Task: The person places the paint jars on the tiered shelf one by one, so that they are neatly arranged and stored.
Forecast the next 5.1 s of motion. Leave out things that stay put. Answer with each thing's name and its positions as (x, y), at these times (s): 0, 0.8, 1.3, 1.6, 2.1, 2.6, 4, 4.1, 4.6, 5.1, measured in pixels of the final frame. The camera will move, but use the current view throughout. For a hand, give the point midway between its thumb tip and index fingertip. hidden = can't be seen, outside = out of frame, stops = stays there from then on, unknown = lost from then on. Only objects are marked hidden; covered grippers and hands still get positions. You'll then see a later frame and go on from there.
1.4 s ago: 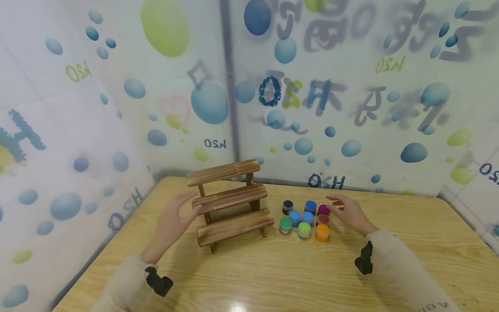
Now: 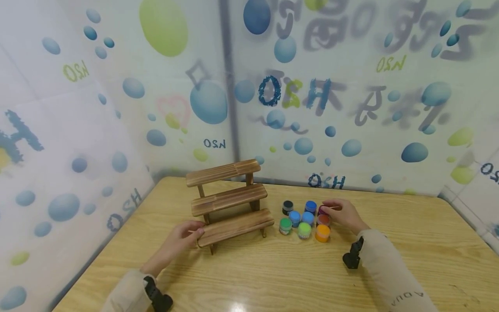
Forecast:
magenta paint jar: (323, 211) (323, 211) (324, 209) (324, 207) (325, 206) (330, 197) (264, 184) (258, 181) (230, 174) (212, 170)
right hand: (318, 205) (315, 206) (317, 205) (316, 206) (318, 202) (325, 192) (255, 180) (250, 177) (221, 169) (204, 165)

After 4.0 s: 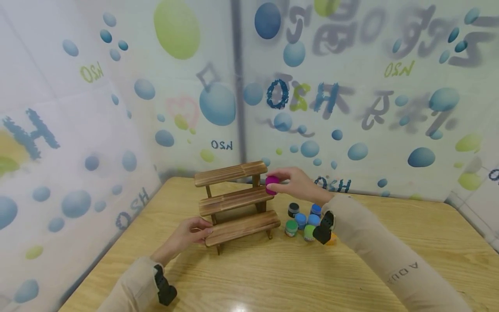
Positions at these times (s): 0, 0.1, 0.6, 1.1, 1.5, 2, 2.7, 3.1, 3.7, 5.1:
magenta paint jar: (272, 185) (267, 182) (239, 174) (221, 171) (212, 175) (210, 174) stops
right hand: (263, 181) (258, 178) (230, 169) (213, 165) (204, 170) (202, 170) (201, 170) (200, 171) (202, 172) (258, 185)

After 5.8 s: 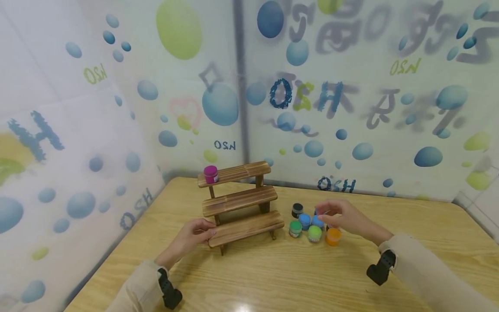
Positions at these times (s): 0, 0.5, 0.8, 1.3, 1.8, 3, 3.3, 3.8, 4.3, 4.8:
orange paint jar: (333, 237) (333, 237) (333, 237) (333, 237) (333, 237) (334, 237) (336, 233) (330, 224) (317, 208) (292, 190)
right hand: (313, 213) (333, 225) (334, 230) (331, 233) (327, 233) (326, 234) (330, 229) (324, 221) (311, 205) (285, 187)

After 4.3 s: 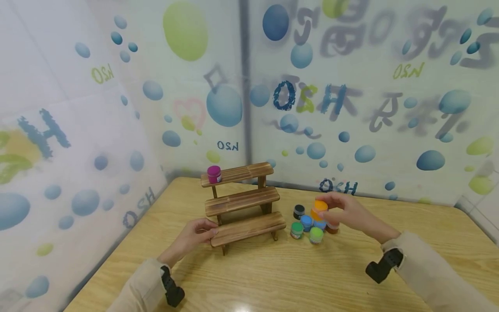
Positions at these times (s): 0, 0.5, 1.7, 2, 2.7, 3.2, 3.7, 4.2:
orange paint jar: (319, 210) (295, 190) (241, 170) (238, 171) stops
right hand: (313, 207) (288, 188) (234, 167) (231, 168) (230, 169) (230, 169) (230, 169) (235, 166)

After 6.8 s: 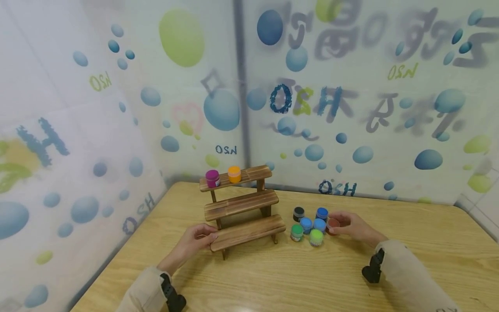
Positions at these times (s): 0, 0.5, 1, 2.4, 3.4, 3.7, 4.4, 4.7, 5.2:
red-brown paint jar: (333, 225) (334, 226) (334, 223) (309, 206) (267, 177) (262, 169) (258, 168) stops
right hand: (324, 222) (324, 224) (326, 221) (299, 205) (258, 178) (253, 169) stops

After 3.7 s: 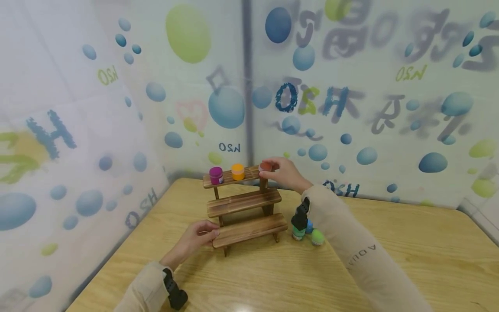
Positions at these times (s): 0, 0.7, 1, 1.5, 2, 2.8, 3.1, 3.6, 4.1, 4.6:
right hand: (257, 167) (254, 166) (253, 166) (255, 166) (267, 165) (309, 199) (315, 219) (315, 229) (313, 236) (311, 237)

